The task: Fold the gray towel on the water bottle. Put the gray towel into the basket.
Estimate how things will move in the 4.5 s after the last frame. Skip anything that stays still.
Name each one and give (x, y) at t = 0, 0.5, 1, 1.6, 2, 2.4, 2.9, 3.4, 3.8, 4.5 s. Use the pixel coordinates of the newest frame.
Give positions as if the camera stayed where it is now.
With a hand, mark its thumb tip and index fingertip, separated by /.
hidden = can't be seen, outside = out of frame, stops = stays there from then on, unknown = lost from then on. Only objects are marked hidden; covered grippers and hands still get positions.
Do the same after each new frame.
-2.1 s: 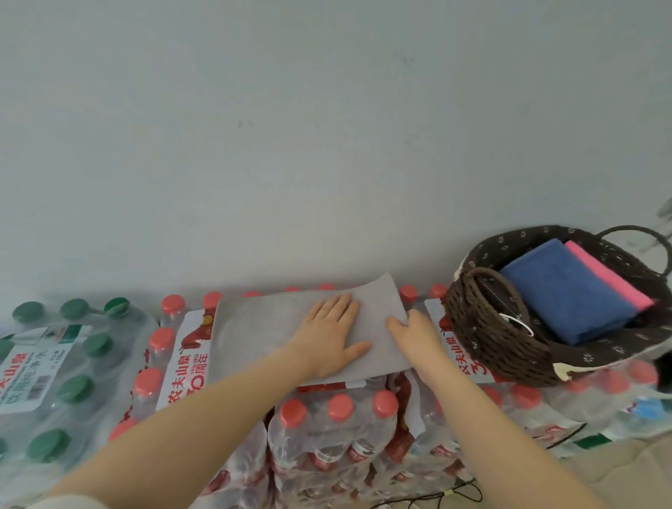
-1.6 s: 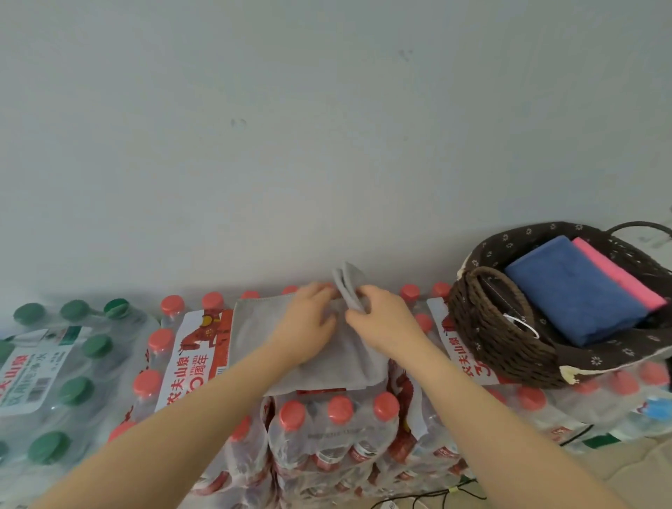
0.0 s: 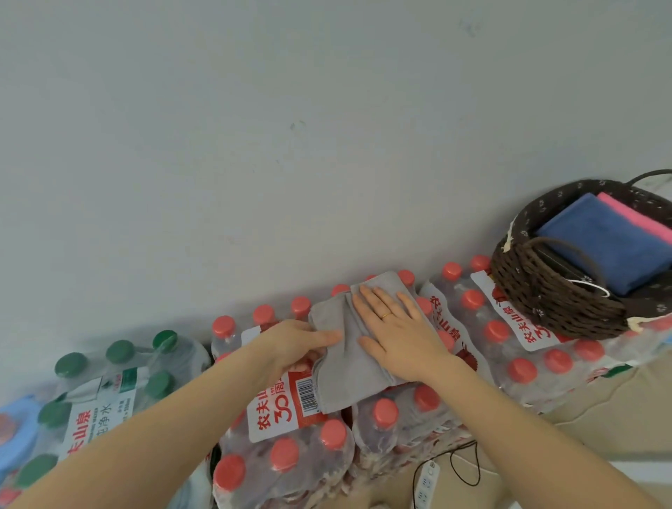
gray towel: (355, 344) (380, 329) (399, 333) (400, 324) (396, 322) (455, 293) (646, 206) (608, 243) (609, 241) (651, 241)
left hand: (341, 337)/(335, 344) (377, 291)/(378, 305) (397, 299)/(402, 311) (416, 351)/(412, 281) (369, 341)/(394, 276) (410, 281)/(421, 258) (601, 165)/(583, 169) (567, 219)/(545, 217) (571, 244)/(575, 233) (409, 255)/(406, 245)
right hand: (363, 336)/(352, 286) (369, 329)/(362, 327) (414, 340)/(414, 295) (415, 327)/(409, 301) (390, 376)/(419, 311) (497, 299)/(477, 311) (657, 219)/outside (617, 273)/(657, 252) (593, 276)/(573, 254) (441, 239)/(423, 236)

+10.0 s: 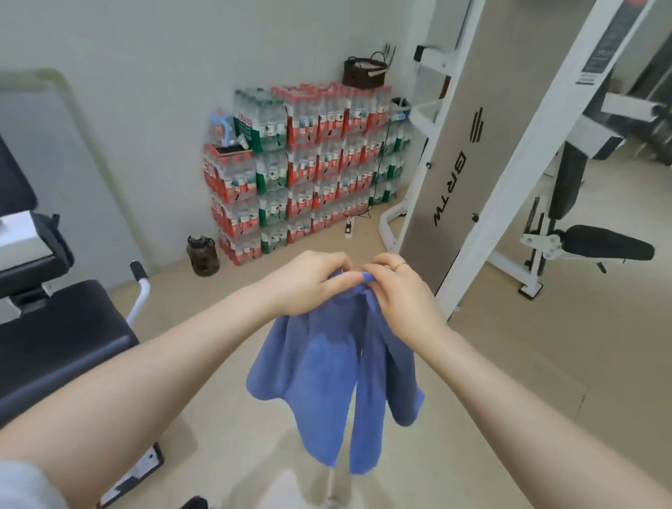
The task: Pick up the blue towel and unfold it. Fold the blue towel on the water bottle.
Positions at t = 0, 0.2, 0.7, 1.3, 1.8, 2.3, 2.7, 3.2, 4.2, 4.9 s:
blue towel: (336, 362) (339, 286) (374, 225) (353, 160) (311, 109) (302, 96) (302, 118) (304, 122) (299, 104) (293, 102)
left hand: (361, 278)/(349, 279) (367, 239)/(359, 234) (383, 170)/(381, 168) (336, 129)/(330, 125) (301, 86)/(296, 83) (280, 57)/(273, 57) (302, 80)/(301, 83) (320, 88)/(312, 82) (251, 78)/(251, 79) (235, 76)/(238, 73)
right hand: (370, 275)/(364, 269) (387, 233)/(381, 230) (393, 166)/(397, 162) (375, 128)/(377, 131) (341, 83)/(339, 86) (318, 59)/(322, 64) (318, 85)/(318, 86) (332, 81)/(329, 84) (260, 84)/(260, 87) (256, 86)/(254, 78)

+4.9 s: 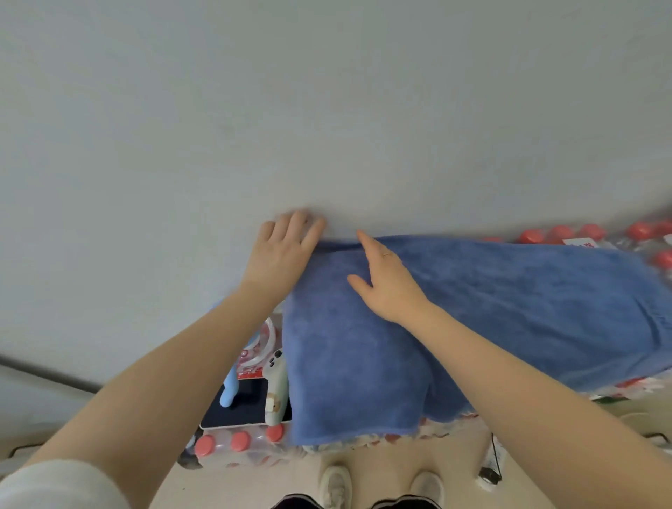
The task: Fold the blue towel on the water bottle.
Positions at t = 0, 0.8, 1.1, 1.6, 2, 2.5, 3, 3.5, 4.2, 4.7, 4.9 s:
blue towel: (467, 315) (482, 326) (526, 348) (564, 330) (591, 342) (628, 342) (584, 338) (570, 335) (618, 354) (646, 338) outside
left hand: (285, 241)/(307, 221) (308, 369)/(302, 378) (403, 339)/(388, 338) (590, 334)/(605, 366) (593, 356)/(604, 364) (612, 342)/(631, 349) (602, 343)/(623, 342) (577, 350)/(627, 362) (636, 265)/outside (518, 235)/(532, 226) (571, 273)/(626, 261)
right hand: (351, 273)/(360, 232) (439, 325)/(433, 290) (564, 342)/(552, 317) (625, 377)/(608, 372) (669, 378)/(664, 379) (657, 344)/(643, 344) (610, 347)/(620, 306) (590, 354)/(572, 342) (632, 342)/(644, 334) outside outside

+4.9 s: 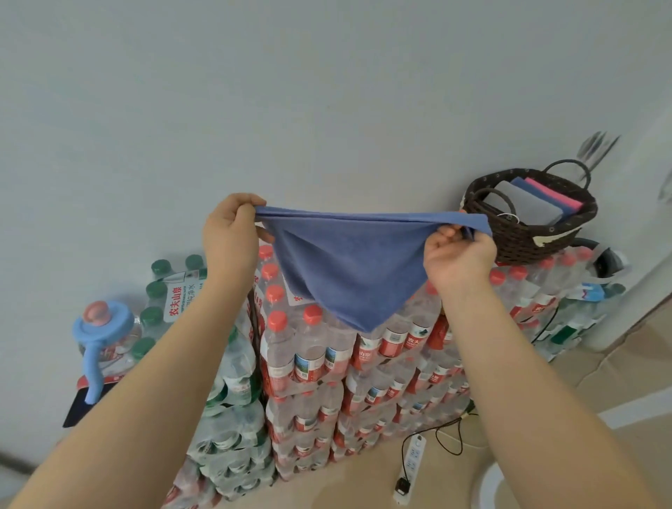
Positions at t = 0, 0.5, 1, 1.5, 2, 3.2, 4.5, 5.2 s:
blue towel: (357, 260) (397, 292) (358, 316) (335, 291) (335, 281) (344, 281) (363, 288) (350, 263)
left hand: (243, 208)/(264, 198) (257, 209)/(270, 214) (255, 272)/(260, 273) (252, 242)/(253, 239) (255, 229)/(257, 228) (266, 318)/(268, 331) (291, 338)/(293, 326) (263, 241)/(274, 251)
right hand: (460, 220)/(461, 217) (509, 200)/(526, 199) (437, 259)/(430, 259) (398, 227)/(392, 226) (384, 210)/(381, 213) (413, 308)/(412, 314) (469, 305)/(463, 302) (420, 225)/(416, 230)

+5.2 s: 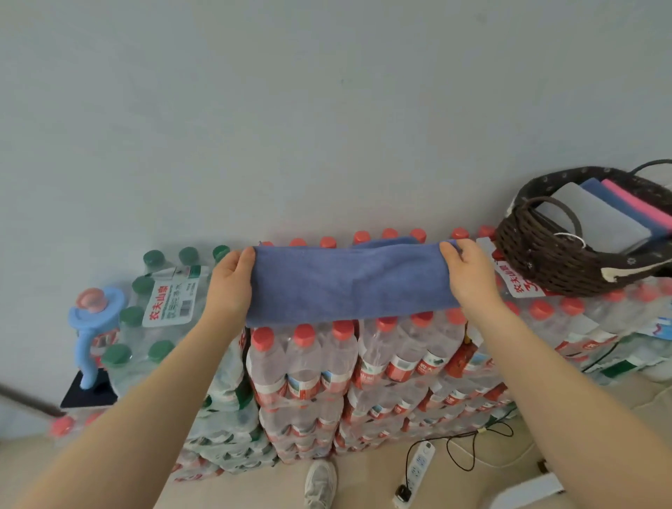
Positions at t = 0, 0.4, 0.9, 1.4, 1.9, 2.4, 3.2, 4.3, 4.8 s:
blue towel: (352, 281) (348, 279) (339, 279) (340, 273) (354, 272) (375, 269) (354, 275) (340, 271) (342, 267)
left hand: (250, 247)/(262, 260) (281, 231)/(274, 250) (272, 234)/(263, 241) (334, 255)/(323, 234) (363, 257)/(345, 233) (428, 277)/(420, 242) (359, 238)/(370, 227) (321, 243)/(306, 245) (325, 239)/(324, 242)
right hand: (446, 241)/(441, 244) (412, 239)/(414, 251) (417, 235)/(422, 239) (362, 255)/(365, 232) (410, 260)/(423, 271) (442, 243)/(444, 243) (371, 244)/(360, 237) (355, 257)/(364, 234) (361, 256)/(367, 228)

